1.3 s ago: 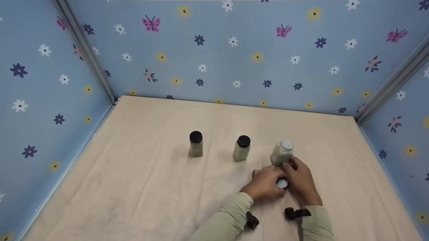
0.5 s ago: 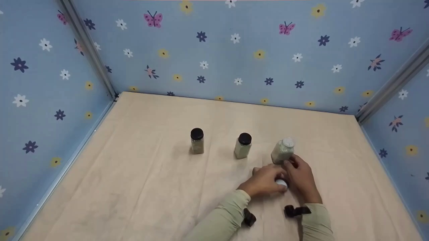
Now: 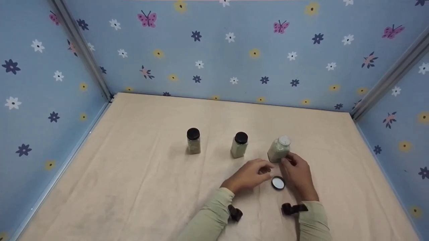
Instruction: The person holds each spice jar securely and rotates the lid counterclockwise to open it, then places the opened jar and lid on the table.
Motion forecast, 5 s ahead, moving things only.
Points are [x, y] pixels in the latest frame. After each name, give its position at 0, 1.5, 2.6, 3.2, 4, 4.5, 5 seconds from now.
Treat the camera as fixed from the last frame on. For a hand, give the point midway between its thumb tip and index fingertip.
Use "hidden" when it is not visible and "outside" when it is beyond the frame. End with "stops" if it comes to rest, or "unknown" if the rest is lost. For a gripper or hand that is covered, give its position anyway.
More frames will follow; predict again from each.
left hand: [267, 168] [235, 149] [234, 149] [234, 149] [229, 146] [228, 136] [232, 131]
right hand: [278, 152] [273, 153] [246, 149] [243, 146] [239, 144] stops

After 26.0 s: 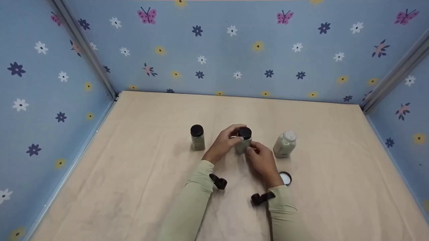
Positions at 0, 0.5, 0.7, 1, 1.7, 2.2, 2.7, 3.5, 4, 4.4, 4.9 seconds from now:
black jar lid: [245, 133] [245, 133] [245, 133] [245, 133] [245, 132] [245, 132] [240, 130] [234, 139] [236, 146] [237, 149] [240, 152]
left hand: [240, 129] [239, 130] [242, 129] [244, 130] [239, 130] [240, 129] [236, 127] [229, 137] [231, 143] [233, 146] [235, 149]

